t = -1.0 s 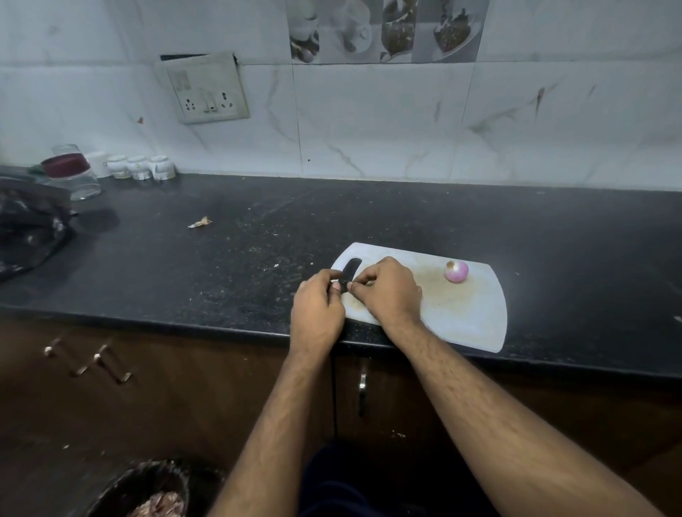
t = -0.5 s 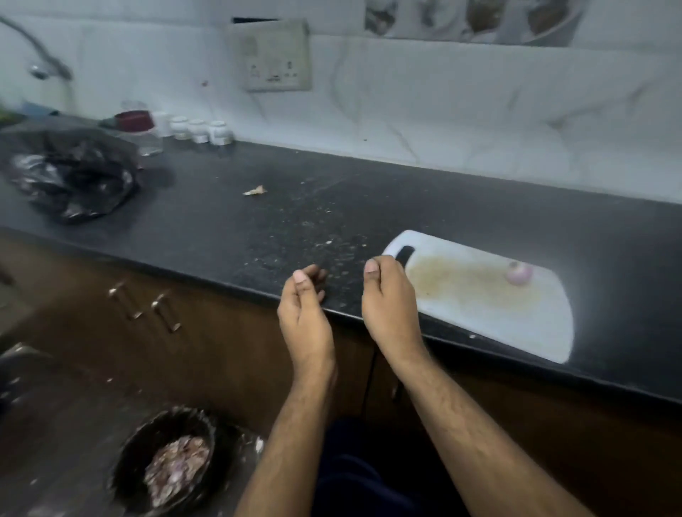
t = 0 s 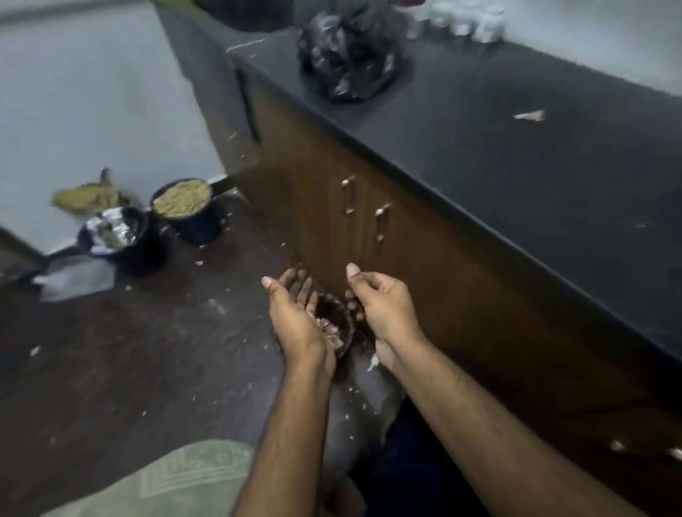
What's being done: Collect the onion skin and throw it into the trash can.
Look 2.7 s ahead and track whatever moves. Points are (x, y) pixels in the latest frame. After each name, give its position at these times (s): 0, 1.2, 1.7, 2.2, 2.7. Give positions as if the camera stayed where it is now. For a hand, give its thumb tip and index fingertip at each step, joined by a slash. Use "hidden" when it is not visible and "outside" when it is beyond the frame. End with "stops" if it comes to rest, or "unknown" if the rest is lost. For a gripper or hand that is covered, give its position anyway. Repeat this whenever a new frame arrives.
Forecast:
left hand: (271, 278)/(302, 268) (649, 150)/(680, 163) outside outside outside
right hand: (347, 269)/(344, 286) outside outside outside outside

